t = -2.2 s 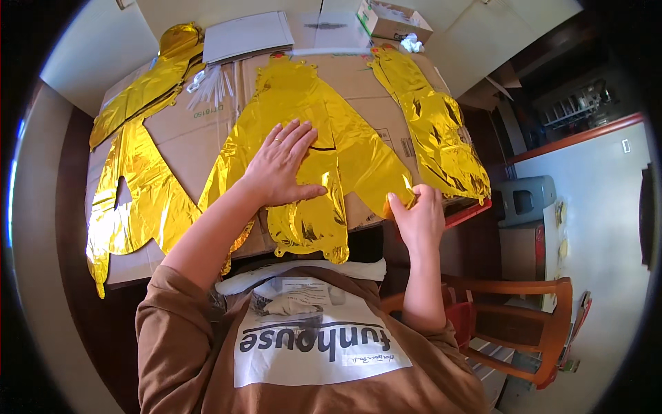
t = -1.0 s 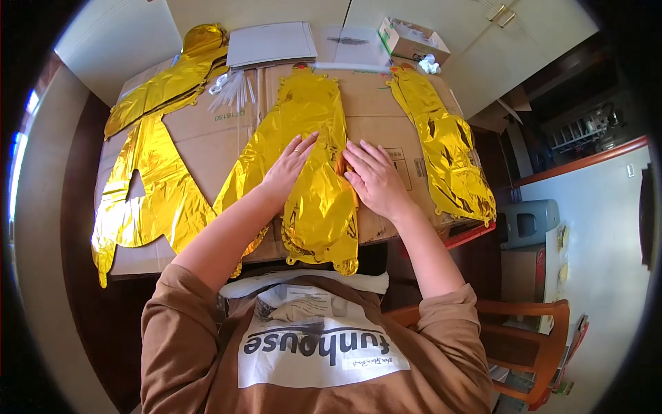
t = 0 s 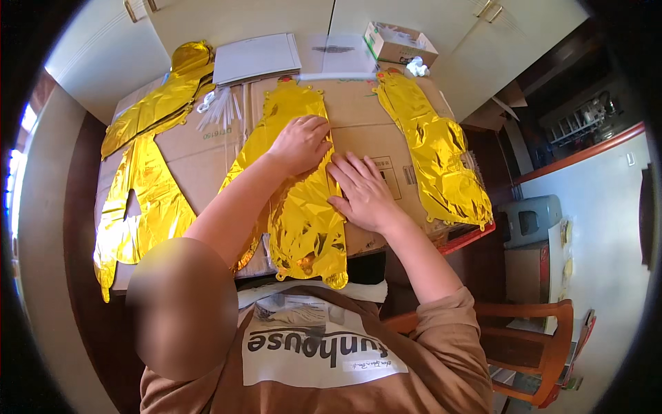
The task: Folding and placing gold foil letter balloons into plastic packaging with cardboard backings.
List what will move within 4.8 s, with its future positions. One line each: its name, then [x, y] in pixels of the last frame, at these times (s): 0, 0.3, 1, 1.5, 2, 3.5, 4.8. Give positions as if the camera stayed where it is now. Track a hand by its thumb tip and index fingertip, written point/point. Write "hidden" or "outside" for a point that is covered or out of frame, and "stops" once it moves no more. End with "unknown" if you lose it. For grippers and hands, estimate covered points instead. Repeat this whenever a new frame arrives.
gold foil letter balloon bundle: [303, 178] [303, 179] [299, 180] [291, 188] [292, 185] [299, 178] [302, 177]
left hand: [328, 143]/[330, 126] [329, 145]/[329, 124] [327, 137]/[326, 115] [241, 225]/[211, 212] [247, 204]/[235, 176] [310, 228]/[313, 197] [271, 190]/[276, 160]
right hand: [334, 199]/[334, 165] [344, 242]/[341, 205] [329, 211]/[324, 187] [329, 207]/[325, 184] [329, 207]/[324, 184] [327, 201]/[312, 169] [281, 218]/[272, 196]

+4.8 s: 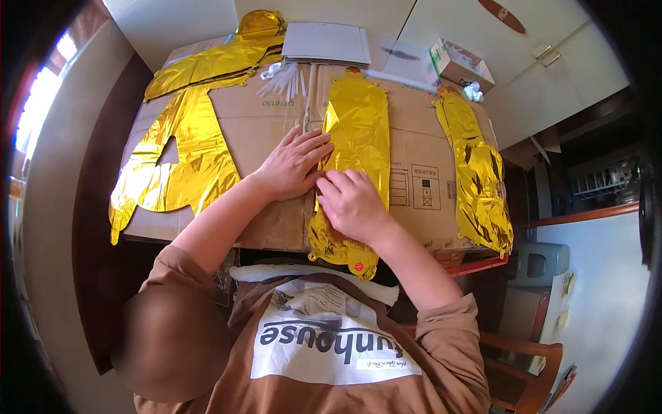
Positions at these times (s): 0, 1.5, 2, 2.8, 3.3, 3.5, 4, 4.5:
cardboard backing printed FALL: [326, 42] [326, 42] [326, 42] [326, 42] [326, 42] [326, 42] [322, 45] [383, 39]
left hand: [319, 171]/[331, 143] [324, 125]/[326, 111] [324, 122]/[328, 106] [333, 173]/[340, 138] [334, 174]/[339, 139] [336, 174]/[341, 139] [336, 175]/[341, 134] [315, 150]/[314, 118]
right hand: [326, 200]/[322, 176] [315, 246]/[317, 212] [361, 188]/[362, 164] [382, 148]/[386, 124] [381, 140]/[385, 118] [369, 87]/[372, 68] [330, 68]/[332, 65] [407, 56]/[408, 54]

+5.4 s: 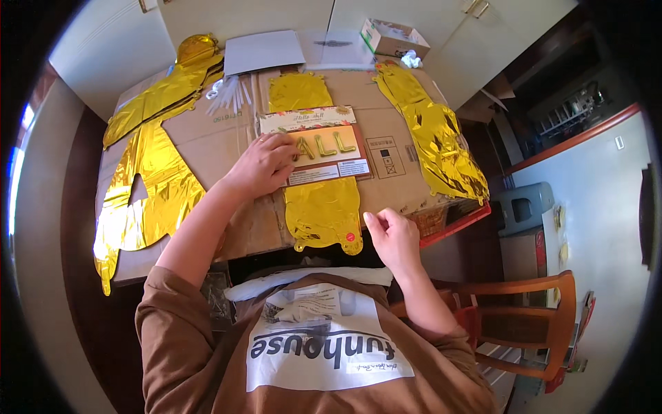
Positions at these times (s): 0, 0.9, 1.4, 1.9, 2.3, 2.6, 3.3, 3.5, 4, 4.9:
gold foil letter balloon bundle: [313, 157] [313, 157] [317, 197] [333, 237] [338, 242] [342, 245] [345, 154] [332, 165] [328, 176] [324, 180]
cardboard backing printed FALL: [313, 146] [333, 172] [328, 155] [337, 188] [339, 195] [340, 197] [338, 172] [325, 178] [326, 184] [325, 199]
left hand: [289, 165]/[295, 154] [305, 189]/[315, 172] [294, 170]/[305, 155] [309, 206]/[321, 189] [312, 215]/[324, 197] [316, 219]/[324, 200] [279, 196]/[278, 182] [274, 195]/[273, 181] [300, 210]/[300, 194] [298, 248]/[297, 229]
right hand: [368, 217]/[378, 224] [372, 194]/[393, 198] [352, 226]/[347, 233] [377, 240]/[365, 237] [373, 221]/[360, 221] [375, 222]/[368, 224] [335, 218]/[338, 216] [300, 235]/[328, 230] [365, 207]/[364, 188] [361, 240]/[363, 212]

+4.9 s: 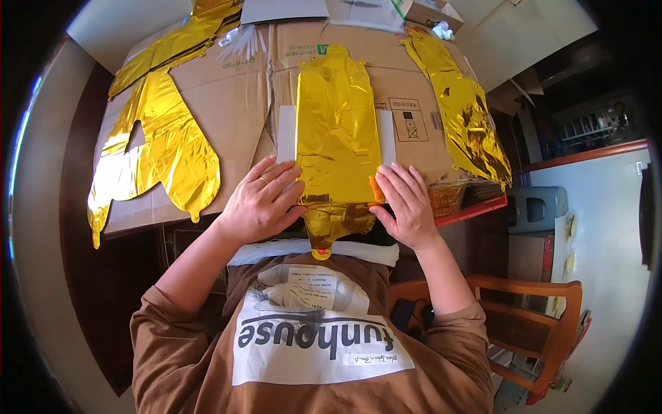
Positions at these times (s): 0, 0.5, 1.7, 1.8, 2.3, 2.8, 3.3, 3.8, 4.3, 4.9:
gold foil letter balloon bundle: [337, 140] [338, 139] [341, 137] [342, 138] [367, 47] [342, 105] stops
cardboard backing printed FALL: [336, 155] [337, 161] [341, 159] [341, 161] [363, 46] [342, 121] stops
left hand: [300, 208]/[301, 186] [300, 212]/[306, 192] [296, 203]/[305, 193] [296, 205]/[304, 195] [288, 69]/[302, 53] [294, 172]/[303, 154] [314, 165]/[315, 144] [320, 159]/[319, 138] [296, 90]/[295, 65] [360, 155]/[337, 103]
right hand: [372, 207]/[377, 176] [378, 209]/[378, 187] [381, 202]/[379, 192] [381, 203]/[380, 194] [441, 95]/[438, 74] [393, 165]/[384, 153] [390, 173]/[386, 152] [356, 153]/[376, 113] stops

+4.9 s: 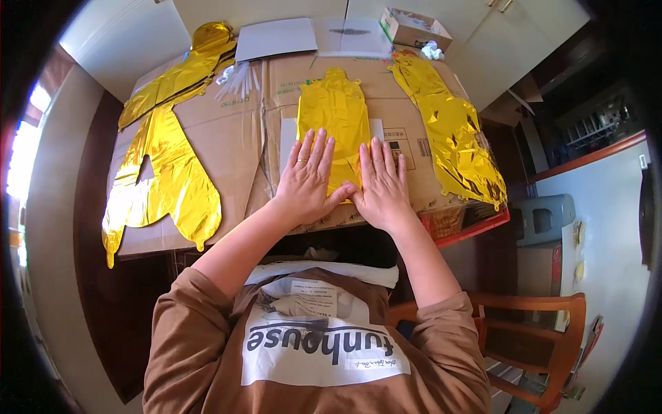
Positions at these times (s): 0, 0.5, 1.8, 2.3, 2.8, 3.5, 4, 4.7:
cardboard backing printed FALL: [333, 159] [333, 159] [333, 159] [333, 159] [337, 158] [349, 142] [485, 150] [358, 207]
left hand: [350, 188]/[327, 139] [340, 180]/[313, 134] [327, 146]/[296, 108] [351, 183]/[327, 136] [351, 184]/[325, 138] [351, 185]/[326, 138] [352, 183]/[326, 138] [352, 176]/[327, 134]

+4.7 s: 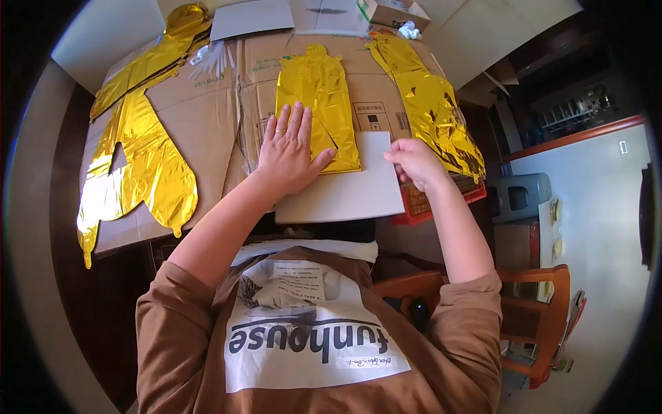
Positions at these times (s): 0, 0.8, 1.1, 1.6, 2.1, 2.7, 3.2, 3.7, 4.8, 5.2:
gold foil letter balloon bundle: [317, 111] [316, 120] [320, 118] [332, 121] [332, 127] [332, 126] [332, 126] [333, 127] [336, 138] [320, 178]
cardboard backing printed FALL: [339, 179] [324, 166] [325, 167] [333, 169] [337, 170] [333, 171] [334, 172] [334, 171] [331, 183] [322, 224]
left hand: [330, 150]/[304, 109] [321, 160]/[304, 119] [327, 149]/[316, 104] [320, 140]/[326, 105] [302, 173]/[300, 131] [301, 184]/[299, 134] [312, 191]/[310, 133] [311, 186]/[309, 127] [319, 184]/[312, 133] [257, 229]/[256, 239]
right hand: [382, 153]/[385, 157] [321, 195]/[345, 150] [321, 195]/[344, 151] [330, 198]/[353, 158] [350, 168]/[364, 133] [334, 171]/[351, 131] [332, 171]/[350, 130] [333, 171]/[351, 130] [369, 193]/[368, 187] [360, 237]/[355, 229]

